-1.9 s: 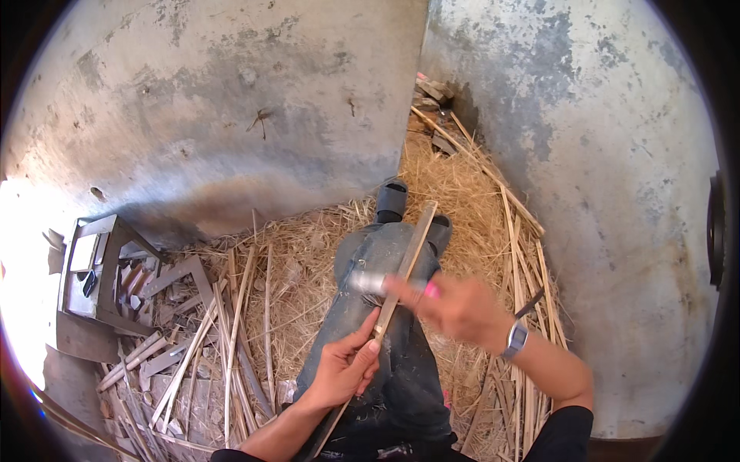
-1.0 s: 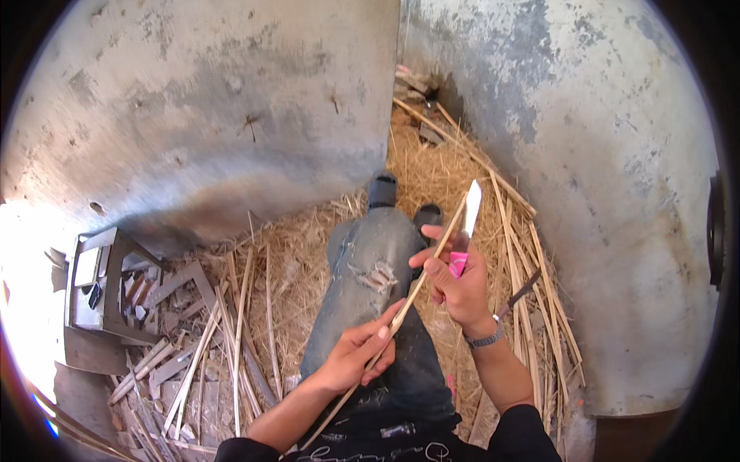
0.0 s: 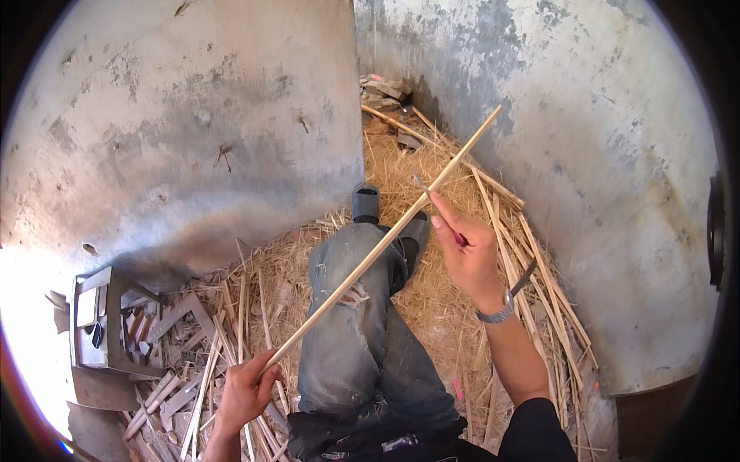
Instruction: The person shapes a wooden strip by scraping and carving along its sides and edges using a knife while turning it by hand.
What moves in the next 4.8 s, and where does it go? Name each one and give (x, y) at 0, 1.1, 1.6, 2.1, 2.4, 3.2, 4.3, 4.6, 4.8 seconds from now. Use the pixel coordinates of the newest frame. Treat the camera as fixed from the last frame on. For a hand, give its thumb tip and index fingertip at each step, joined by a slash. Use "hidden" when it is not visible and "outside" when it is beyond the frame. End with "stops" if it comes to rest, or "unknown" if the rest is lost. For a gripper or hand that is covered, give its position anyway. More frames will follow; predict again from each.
long bamboo strip: (364, 267) (365, 274) (360, 270) (365, 268) (368, 272) (363, 289) (370, 284) stops
pink-handled knife: (445, 219) (456, 198) (375, 274) (473, 161) (459, 166) (456, 193) (439, 181) (418, 205) (379, 270)
left hand: (277, 369)/(278, 355) (293, 382)/(290, 364) (297, 381)/(293, 367) (295, 387)/(293, 376) (294, 388)/(293, 376) (294, 394)/(292, 370) (295, 391)/(293, 365) stops
right hand: (432, 229)/(435, 190) (434, 217)/(441, 227) (404, 262)/(375, 244) (465, 173)/(456, 153) (462, 172)/(459, 146) (458, 198)/(455, 168) (437, 193)/(432, 165) (426, 217)/(419, 188) (399, 257)/(384, 231)

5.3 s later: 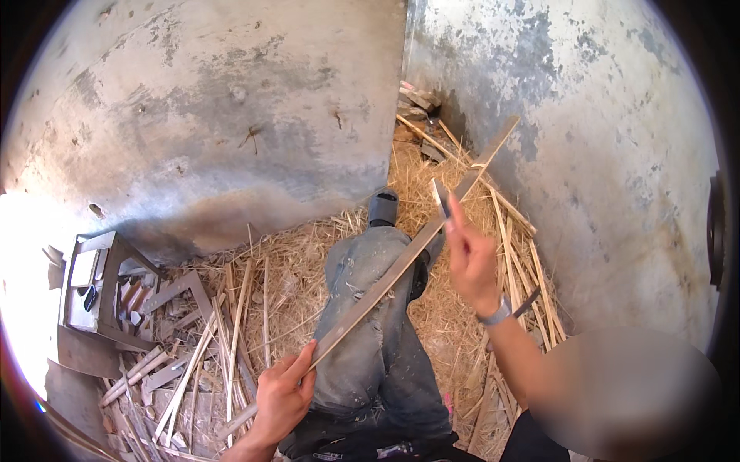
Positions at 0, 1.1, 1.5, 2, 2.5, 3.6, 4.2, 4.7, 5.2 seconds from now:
long bamboo strip: (390, 277) (403, 259) (404, 253) (411, 250) (388, 258) (403, 250) (406, 234) (409, 237) (411, 246)
pink-handled knife: (446, 214) (419, 248) (443, 216) (348, 330) (442, 206) (451, 205) (400, 258) (426, 235) (412, 252)
left hand: (311, 371)/(312, 342) (335, 355)/(337, 327) (334, 349)/(333, 328) (338, 347)/(339, 337) (290, 387)/(283, 363) (302, 371)/(289, 366) (322, 354)/(308, 350) (335, 346)/(324, 338) (334, 351)/(327, 341)
right hand: (435, 244)/(433, 212) (423, 258)/(413, 231) (423, 249)/(417, 219) (376, 319)/(361, 286) (443, 212)/(438, 186) (442, 222)/(437, 194) (413, 257)/(401, 239) (415, 254)/(407, 224) (418, 252)/(412, 223)

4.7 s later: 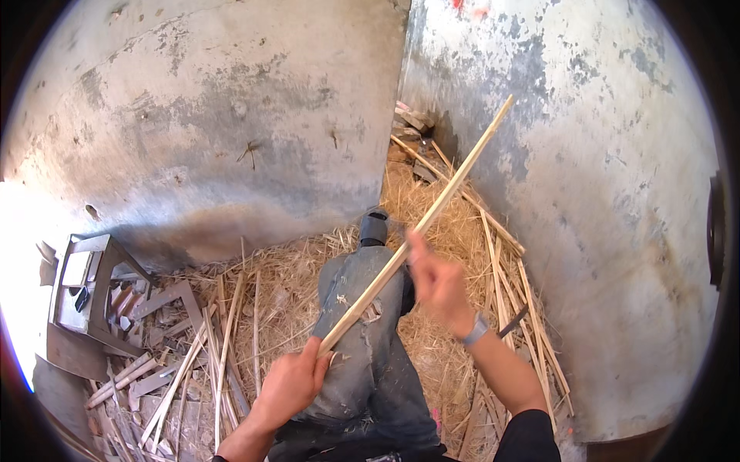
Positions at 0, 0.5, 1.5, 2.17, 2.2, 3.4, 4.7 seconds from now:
pink-handled knife: (416, 254) (403, 270) (409, 265) (430, 235) (416, 248) (368, 321) (352, 322)
left hand: (327, 358)/(316, 350) (325, 362)/(319, 353) (330, 359)/(324, 347) (327, 368)/(330, 333) (326, 367)/(331, 330) (325, 366)/(331, 324) (331, 360)/(332, 343)
right hand: (405, 271)/(398, 243) (408, 270)/(403, 242) (399, 280)/(390, 254) (421, 259)/(418, 230) (416, 267)/(413, 237) (390, 318)/(375, 294) (376, 310)/(363, 292)

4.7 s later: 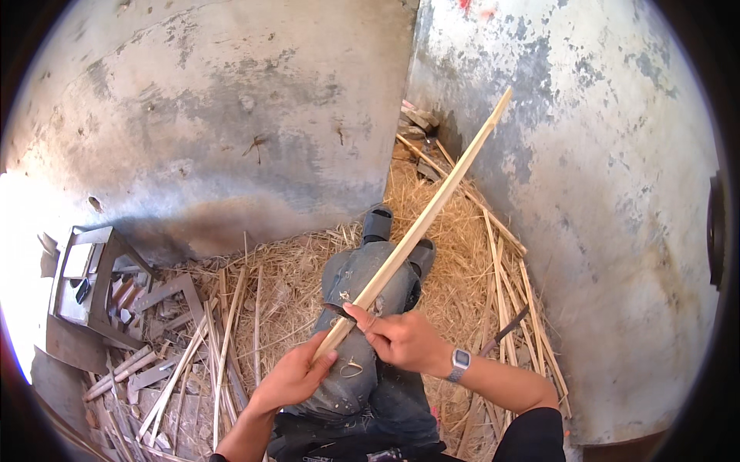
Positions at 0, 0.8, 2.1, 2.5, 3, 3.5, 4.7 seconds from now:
long bamboo strip: (407, 245) (402, 245) (417, 269) (443, 262) (475, 187) (313, 166) (343, 330)
pink-handled knife: (354, 318) (402, 247) (449, 250) (505, 233) (461, 271) (429, 310) (420, 291)
left hand: (333, 355)/(333, 338) (330, 354)/(333, 340) (320, 318)/(324, 312) (253, 310)/(249, 286) (342, 345)/(355, 343) (338, 344)/(312, 310) (341, 345)/(336, 347)
right hand: (379, 306)/(366, 287) (404, 265)/(399, 238) (419, 255)/(463, 219) (479, 231)/(529, 200) (423, 282)/(436, 254) (404, 316)/(404, 301) (395, 294)/(402, 286)

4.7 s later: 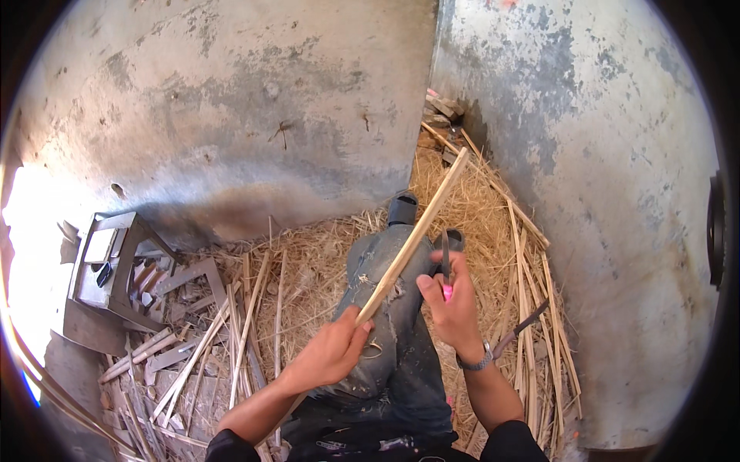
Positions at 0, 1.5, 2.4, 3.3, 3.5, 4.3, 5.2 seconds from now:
long bamboo strip: (368, 312) (381, 312) (393, 316) (374, 318) (373, 319) (375, 318) (385, 322)
pink-handled knife: (446, 275) (409, 262) (423, 228) (415, 234) (419, 235) (451, 200) (412, 271)
left hand: (365, 327)/(360, 329) (382, 333)/(384, 293) (386, 350)/(391, 311) (369, 355)/(372, 311) (367, 357)/(369, 313) (354, 378)/(364, 336) (362, 390)/(361, 357)
right hand: (421, 277)/(428, 269) (408, 278)/(433, 281) (433, 229)/(452, 235) (419, 238)/(444, 247) (420, 247)/(447, 253) (435, 229)/(460, 239) (417, 259)/(453, 267)

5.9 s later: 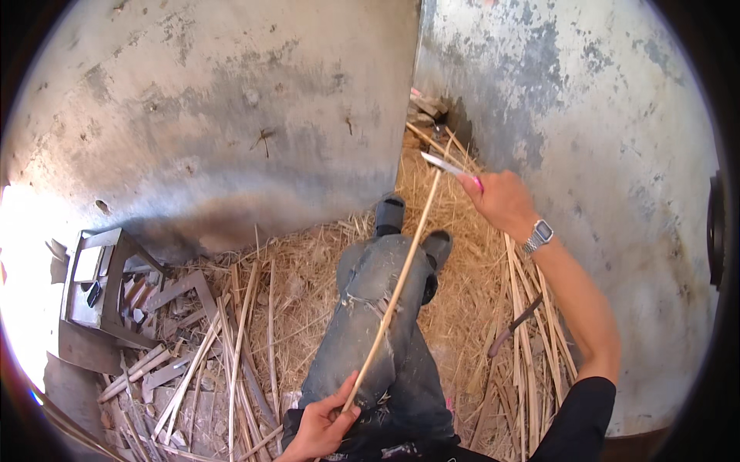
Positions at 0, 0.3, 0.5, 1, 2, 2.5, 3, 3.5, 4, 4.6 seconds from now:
pink-handled knife: (462, 174) (462, 217) (438, 230) (418, 251) (443, 200) (437, 217) (413, 276) (471, 235) (452, 189) (443, 195)
right hand: (435, 230)/(458, 235) (458, 225)/(475, 244) (442, 237)/(459, 256) (421, 254)/(450, 266) (429, 226)/(456, 231) (435, 225)/(459, 243) (424, 269)/(454, 274) (460, 226)/(471, 248) (456, 191)/(445, 175) (444, 210)/(430, 191)

